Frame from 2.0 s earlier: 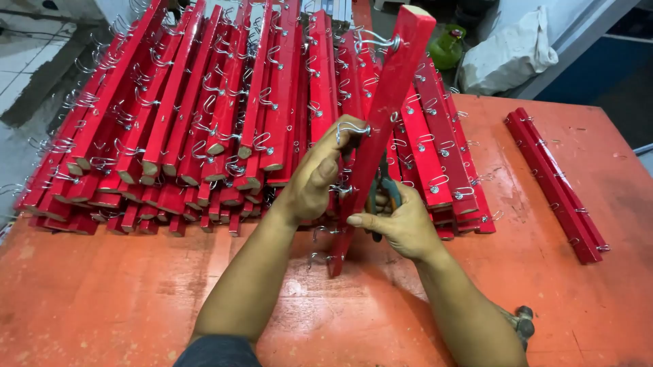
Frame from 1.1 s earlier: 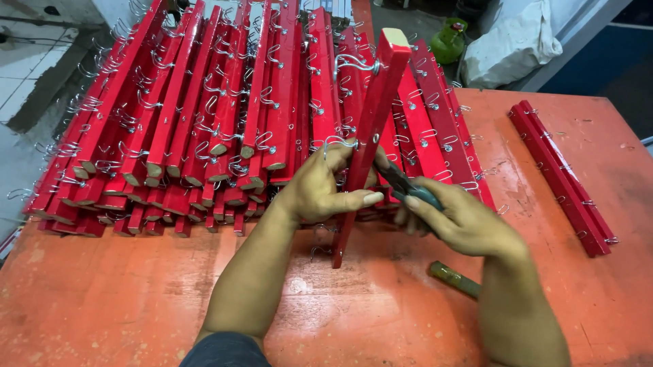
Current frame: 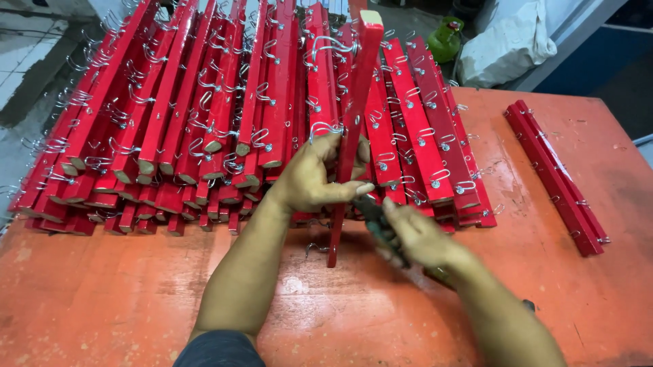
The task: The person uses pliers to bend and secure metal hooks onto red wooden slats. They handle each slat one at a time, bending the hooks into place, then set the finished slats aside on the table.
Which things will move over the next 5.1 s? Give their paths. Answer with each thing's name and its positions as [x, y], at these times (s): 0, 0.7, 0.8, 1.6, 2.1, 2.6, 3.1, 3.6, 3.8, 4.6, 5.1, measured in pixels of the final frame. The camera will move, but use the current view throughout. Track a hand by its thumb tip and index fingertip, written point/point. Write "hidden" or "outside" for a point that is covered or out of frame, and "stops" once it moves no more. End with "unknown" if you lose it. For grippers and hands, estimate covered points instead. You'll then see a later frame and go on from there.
red wooden slat with metal hooks: [350, 143] [356, 137] [344, 131] [408, 180] [486, 189] [533, 159] [428, 174] [420, 167] [421, 164] [418, 165] [415, 164]
pliers with teal handles: [380, 224] [389, 216] [399, 210] [464, 172] [551, 174] [511, 199] [447, 192] [438, 187] [437, 186] [433, 179] [430, 183]
left hand: [367, 189]/[370, 157] [378, 159]/[379, 146] [365, 143]/[369, 129] [348, 134]/[353, 123] [409, 171]/[415, 193] [413, 238]/[420, 236] [393, 171]/[402, 152] [397, 179]/[392, 168] [408, 176]/[386, 177] [409, 187]/[406, 142] [419, 203]/[426, 127]
right hand: [384, 202]/[378, 251] [383, 225]/[378, 242] [388, 232]/[386, 225] [399, 224]/[419, 159] [522, 231]/[507, 165] [575, 167]/[526, 146] [397, 214]/[408, 203] [385, 205]/[405, 198] [390, 200]/[411, 199] [386, 199]/[407, 202] [386, 194]/[404, 195]

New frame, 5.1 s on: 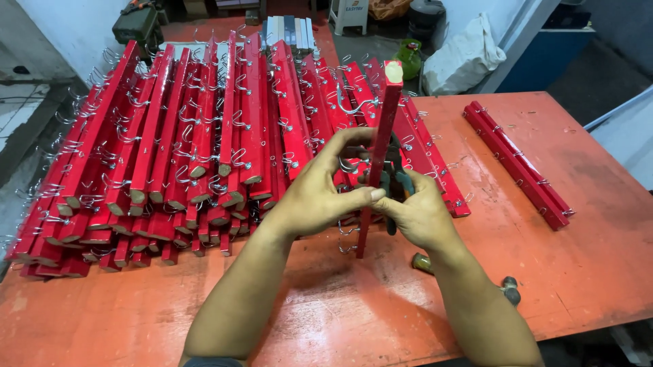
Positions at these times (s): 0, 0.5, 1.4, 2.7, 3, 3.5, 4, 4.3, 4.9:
red wooden slat with metal hooks: [377, 163] [375, 163] [341, 160] [357, 157] [349, 155] [342, 154] [374, 147] [379, 153] [380, 152]
pliers with teal handles: [395, 178] [394, 175] [404, 169] [408, 164] [397, 162] [367, 179] [393, 173] [397, 168] [393, 175]
left hand: [382, 194]/[378, 129] [388, 183]/[377, 134] [362, 166]/[352, 141] [377, 175]/[369, 146] [369, 168]/[361, 138] [359, 164]/[352, 131] [392, 153]/[376, 120] [341, 60]/[362, 55] [365, 69]/[387, 56]
right hand: [359, 194]/[374, 193] [354, 195]/[369, 189] [415, 187]/[393, 164] [428, 178]/[403, 164] [397, 177]/[412, 185] [364, 171]/[362, 212] [367, 194]/[378, 183] [365, 193]/[380, 184] [366, 194]/[367, 177]

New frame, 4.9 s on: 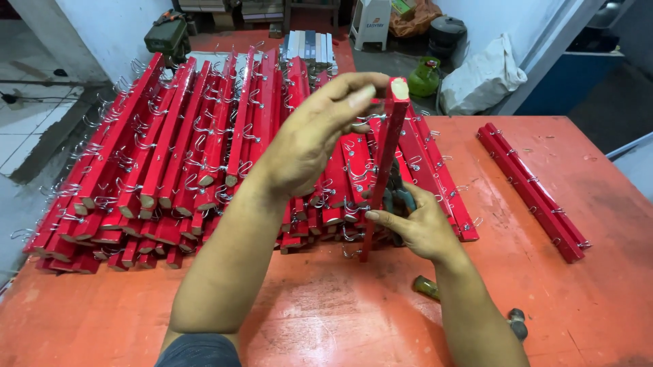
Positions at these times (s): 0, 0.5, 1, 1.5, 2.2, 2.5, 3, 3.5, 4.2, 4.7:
red wooden slat with metal hooks: [382, 173] [368, 179] [340, 177] [339, 174] [336, 170] [337, 169] [329, 169] [326, 170] [361, 160] [405, 151]
pliers with teal handles: [396, 196] [387, 198] [408, 172] [398, 128] [398, 118] [395, 115] [395, 127] [367, 158] [399, 204] [439, 152]
left hand: [366, 95]/[391, 82] [386, 159]/[397, 101] [363, 137]/[354, 101] [364, 139]/[354, 101] [362, 133]/[353, 97] [361, 130]/[352, 94] [357, 111]/[350, 79] [357, 113]/[349, 78] [338, 39]/[340, 39] [374, 67]/[349, 54]
right hand: [367, 213]/[371, 196] [358, 220]/[366, 206] [410, 193]/[407, 198] [413, 153]/[405, 129] [415, 143]/[406, 116] [416, 138]/[408, 122] [390, 108]/[425, 148] [367, 134]/[370, 173] [375, 236]/[394, 213] [421, 172]/[413, 162]

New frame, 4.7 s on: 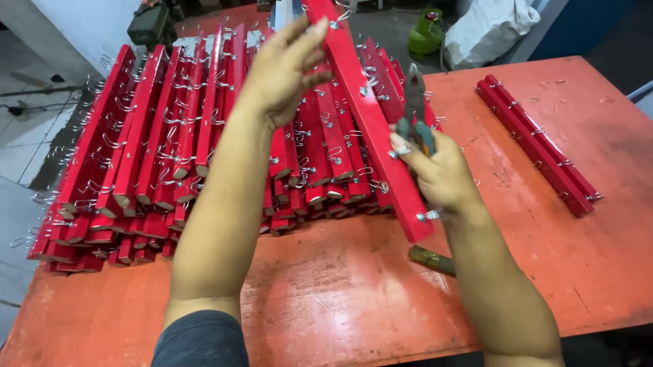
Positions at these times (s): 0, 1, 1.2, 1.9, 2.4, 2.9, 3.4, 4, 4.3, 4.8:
red wooden slat with metal hooks: [369, 117] [352, 116] [343, 116] [343, 112] [343, 112] [343, 112] hidden hidden hidden hidden
pliers with teal handles: [414, 114] [517, 130] [528, 144] [534, 143] [528, 129] [530, 127] [549, 96] [521, 47] [394, 69] [378, 105]
red wooden slat with metal hooks: [531, 148] [531, 148] [531, 148] [531, 148] [534, 132] [532, 124] [520, 94] [412, 91] [325, 146] [307, 160]
left hand: [323, 27]/[306, 16] [352, 81]/[331, 74] [347, 82]/[328, 73] [428, 74]/[423, 68] [509, 137]/[501, 134] [521, 130]/[500, 136] [542, 103]/[516, 110] [413, 80]/[435, 80] [340, 144]/[359, 127] [266, 136]/[270, 105]
right hand: [396, 139]/[389, 129] [493, 144]/[496, 144] [511, 161]/[520, 157] [532, 162]/[545, 155] [532, 152]/[544, 141] [532, 151]/[542, 139] [550, 118]/[561, 107] [488, 53]/[478, 60] [356, 68]/[361, 80] [338, 128]/[350, 119]

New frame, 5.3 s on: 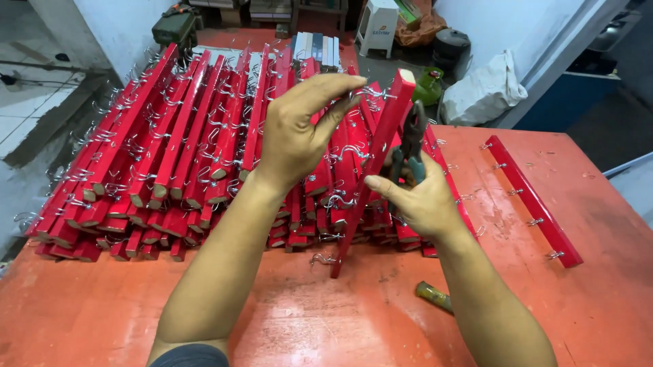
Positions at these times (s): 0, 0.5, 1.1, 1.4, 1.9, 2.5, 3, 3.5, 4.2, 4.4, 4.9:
pliers with teal handles: [410, 153] [406, 151] [391, 140] [390, 136] [377, 147] [365, 152] [356, 164] [395, 175] [389, 178] [389, 183] [358, 210]
red wooden slat with metal hooks: [369, 178] [371, 178] [357, 192] [357, 190] [351, 200] [340, 203] [331, 225] [332, 240] stops
left hand: [354, 102]/[363, 81] [356, 99]/[367, 87] [340, 96]/[348, 86] [339, 97]/[346, 83] [323, 43]/[362, 81] [334, 53]/[357, 91] [335, 67]/[347, 106] [344, 106]/[350, 143] [355, 125]/[349, 148] stops
right hand: [369, 178]/[386, 168] [366, 178]/[384, 147] [365, 161]/[375, 137] [365, 156]/[375, 131] [353, 167]/[361, 162] [344, 173]/[353, 173] [340, 189]/[348, 187] [399, 181]/[383, 189] [395, 186]/[384, 198] [382, 164]/[387, 203] [364, 195]/[339, 234]

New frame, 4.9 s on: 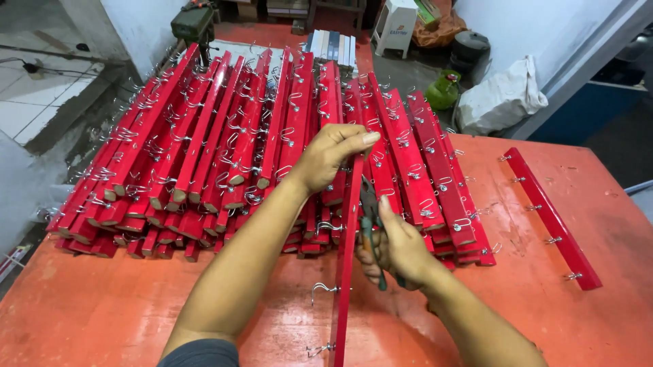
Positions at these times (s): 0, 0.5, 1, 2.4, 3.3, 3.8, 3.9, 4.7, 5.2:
pliers with teal handles: [372, 219] [378, 220] [399, 194] [426, 213] [421, 218] [402, 227] [394, 231] [381, 227] [398, 217]
red wooden slat with metal hooks: [347, 255] [344, 251] [368, 221] [360, 227] [372, 237] [366, 231] [368, 229] [364, 200] [381, 193]
left hand: [376, 136]/[370, 158] [345, 96]/[366, 137] [338, 121]/[371, 119] [383, 156]/[375, 158] [379, 151]/[382, 168] [371, 134]/[376, 160] [368, 128]/[373, 154] [377, 105]/[393, 133] [360, 165]/[368, 132]
right hand: [380, 205]/[352, 242] [364, 228]/[362, 237] [372, 215]/[381, 206] [429, 219]/[409, 219] [424, 221]/[418, 235] [400, 208]/[408, 255] [397, 212]/[392, 255] [356, 248]/[364, 231] [372, 239]/[384, 229]

